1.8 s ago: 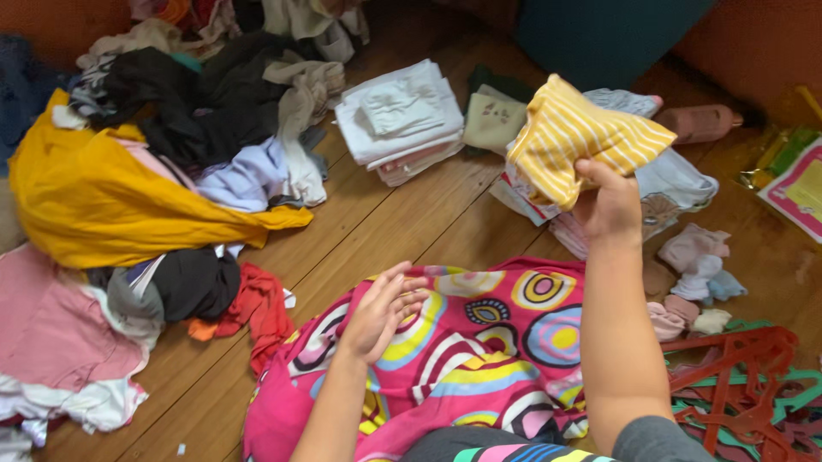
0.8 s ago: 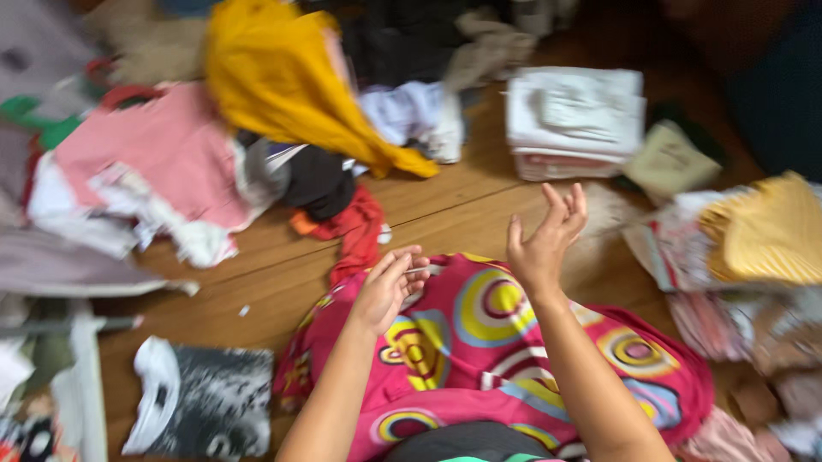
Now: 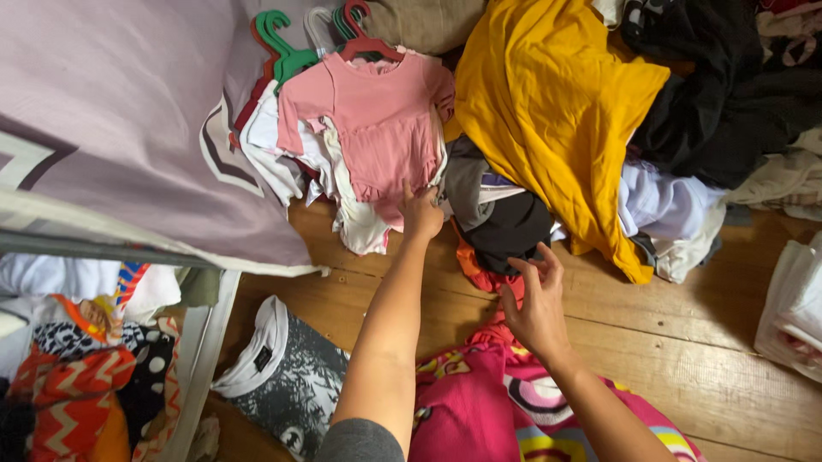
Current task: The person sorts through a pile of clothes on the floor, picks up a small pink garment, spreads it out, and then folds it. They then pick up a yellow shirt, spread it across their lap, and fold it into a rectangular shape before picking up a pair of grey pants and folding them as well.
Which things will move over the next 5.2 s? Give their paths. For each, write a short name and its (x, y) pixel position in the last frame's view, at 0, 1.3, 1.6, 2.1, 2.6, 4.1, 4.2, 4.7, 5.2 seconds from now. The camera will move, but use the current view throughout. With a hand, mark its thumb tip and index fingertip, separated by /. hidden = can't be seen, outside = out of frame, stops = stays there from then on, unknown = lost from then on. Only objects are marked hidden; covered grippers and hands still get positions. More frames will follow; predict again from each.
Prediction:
small pink buttoned top: (375, 122) (536, 450) outside outside outside outside outside outside hidden
red plastic hanger: (367, 46) (555, 353) outside outside outside hidden hidden hidden hidden
left hand: (432, 205)/(433, 187) (460, 392)/(470, 370) (548, 446)/(536, 402) outside/(587, 447) (491, 392)/(488, 370) (636, 434)/(630, 417) (626, 404)/(618, 393) (648, 443)/(640, 453) outside
right hand: (503, 286)/(512, 257) (721, 414)/(695, 386) outside outside outside outside outside outside outside

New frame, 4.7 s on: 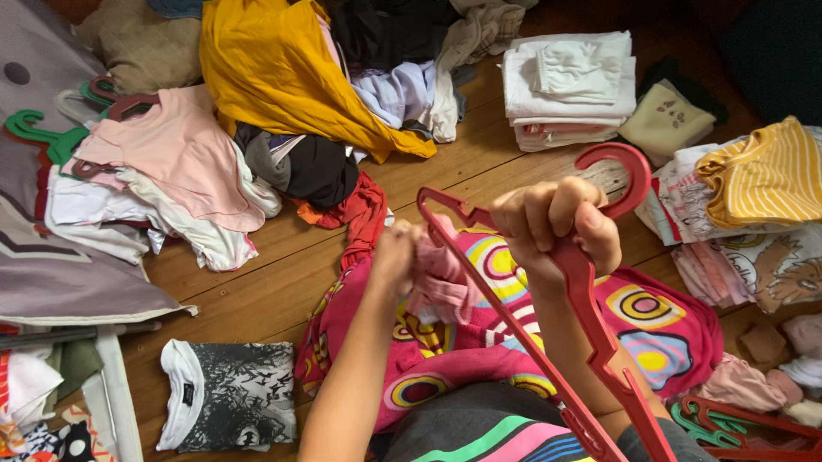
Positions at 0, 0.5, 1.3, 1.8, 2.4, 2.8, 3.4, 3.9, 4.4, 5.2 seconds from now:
small pink buttoned top: (439, 272) (581, 261) (709, 395) (630, 270) (404, 243) (375, 283) (376, 295) (351, 269) (400, 249) (378, 271)
red plastic hanger: (575, 269) (771, 163) outside outside hidden hidden hidden hidden hidden hidden
left hand: (418, 229)/(419, 238) (601, 232)/(571, 226) (707, 356)/(718, 336) (655, 254)/(648, 234) (396, 242)/(385, 219) (355, 298)/(363, 275) (370, 326)/(365, 269) (293, 289)/(312, 266) (349, 284)/(342, 271) (379, 276)/(366, 257)
right hand: (589, 215)/(566, 238) (810, 162)/(763, 163) outside (623, 298)/(635, 276) (417, 248)/(426, 231) (393, 255)/(391, 236) (384, 325)/(369, 315) (417, 236)/(413, 228) (450, 222)/(457, 212) (385, 285)/(379, 251)

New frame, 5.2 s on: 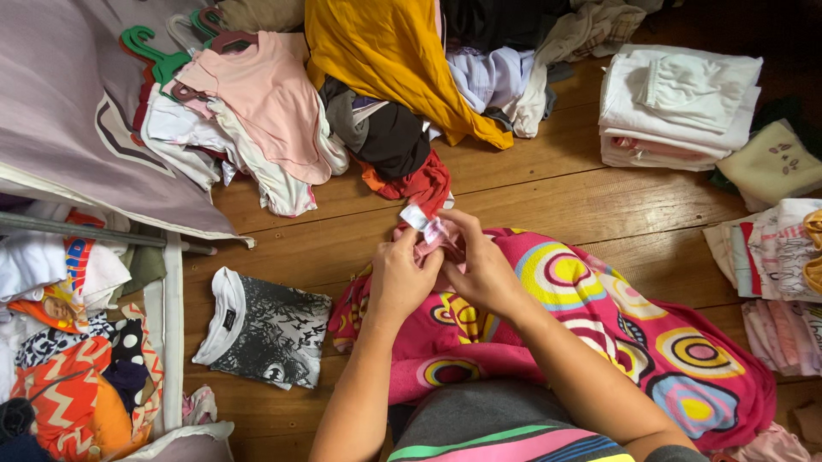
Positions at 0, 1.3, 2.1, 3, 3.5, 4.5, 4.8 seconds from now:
small pink buttoned top: (437, 240) (437, 250) (452, 267) (446, 218) (456, 250) (441, 271) (435, 262)
left hand: (435, 246)/(425, 225) (439, 256)/(427, 256) (430, 251)/(431, 236) (451, 272)/(446, 258) (441, 277)/(429, 259) (429, 273)/(441, 262) (430, 256)/(426, 241)
right hand: (443, 255)/(446, 220) (459, 252)/(458, 226) (452, 247)/(453, 229) (482, 156)/(484, 139) (468, 210)/(472, 208) (447, 282)/(442, 266) (444, 270)/(436, 249)

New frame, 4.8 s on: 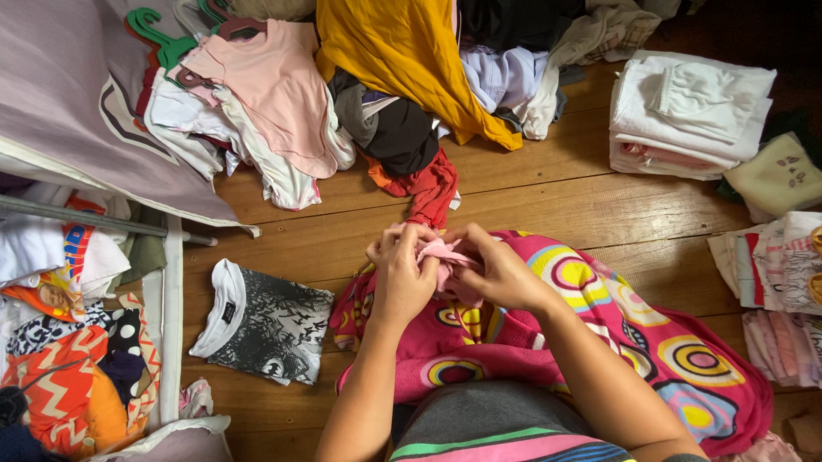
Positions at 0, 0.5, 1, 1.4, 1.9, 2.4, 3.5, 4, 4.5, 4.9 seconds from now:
small pink buttoned top: (446, 263) (453, 253) (463, 251) (456, 255) (456, 273) (468, 227) (442, 239) (462, 245) (462, 255) (459, 252)
left hand: (441, 256)/(438, 241) (431, 252)/(423, 235) (446, 256)/(436, 231) (446, 254)/(448, 246) (430, 241)/(465, 237) (463, 267)/(463, 249) (448, 238)/(428, 210) (462, 270)/(458, 224) (453, 265)/(456, 252) (456, 276)/(457, 263)
right hand: (455, 271)/(448, 249) (472, 258)/(466, 238) (482, 254)/(476, 232) (477, 269)/(463, 243) (455, 248)/(450, 236) (521, 161)/(513, 147) (468, 254)/(459, 245) (481, 247)/(481, 223) (478, 265)/(473, 261) (473, 279)/(486, 273)

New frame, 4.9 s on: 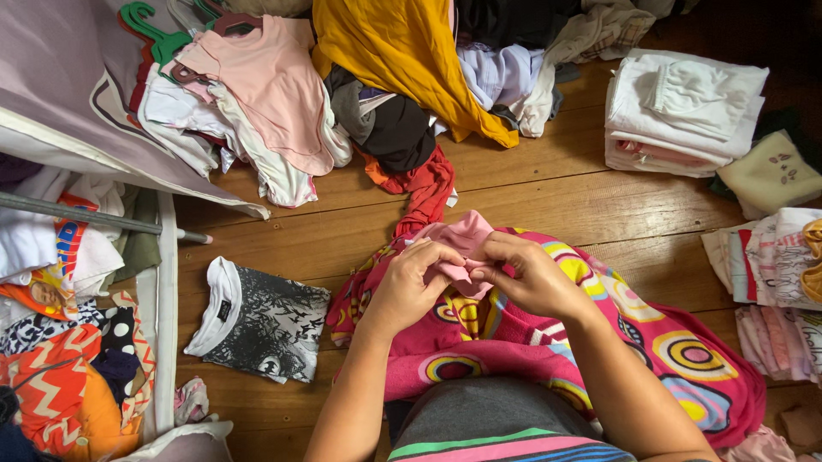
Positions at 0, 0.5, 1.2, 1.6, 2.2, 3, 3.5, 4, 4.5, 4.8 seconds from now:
small pink buttoned top: (460, 250) (456, 247) (459, 251) (460, 251) (465, 261) (459, 254) (457, 255) (458, 251) (478, 240) (475, 242)
left hand: (457, 274)/(458, 261) (455, 275)/(454, 259) (455, 274)/(457, 271) (458, 279)/(456, 272) (456, 269)/(454, 259) (450, 273)/(447, 260) (437, 263)/(438, 258) (450, 277)/(448, 270) (445, 275)/(448, 261) (446, 277)/(450, 261)
right hand: (474, 277)/(486, 271) (467, 280)/(469, 267) (471, 279)/(473, 267) (474, 280)/(479, 271) (475, 271)/(472, 275) (469, 271)/(483, 247) (481, 251)/(476, 226) (471, 267)/(466, 264) (465, 279)/(468, 265) (463, 277)/(467, 265)

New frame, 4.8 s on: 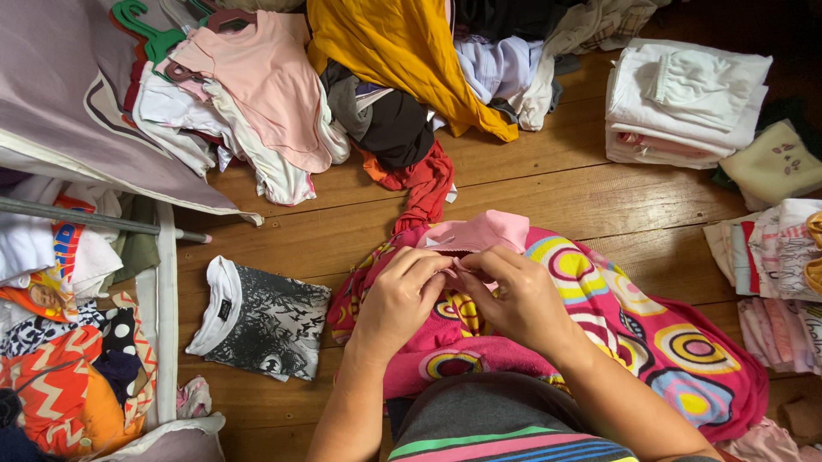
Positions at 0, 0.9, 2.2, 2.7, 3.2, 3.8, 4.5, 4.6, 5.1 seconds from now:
small pink buttoned top: (473, 240) (457, 252) (445, 218) (453, 206) (460, 201) (536, 266) (443, 283) (451, 281) (437, 278)
left hand: (443, 276)/(447, 260) (458, 287)/(455, 283) (386, 224)/(393, 200) (370, 192)/(381, 167) (367, 205)/(372, 219) (440, 320)/(445, 244) (357, 318)/(340, 295) (397, 282)/(389, 267) (486, 275)/(486, 235)
right hand: (461, 276)/(464, 264) (473, 285)/(466, 288) (523, 201)/(531, 174) (558, 171)/(539, 115) (564, 125)/(563, 126) (683, 57)/(692, 33) (525, 273)/(521, 251) (533, 272)/(533, 246) (531, 254)/(531, 237)

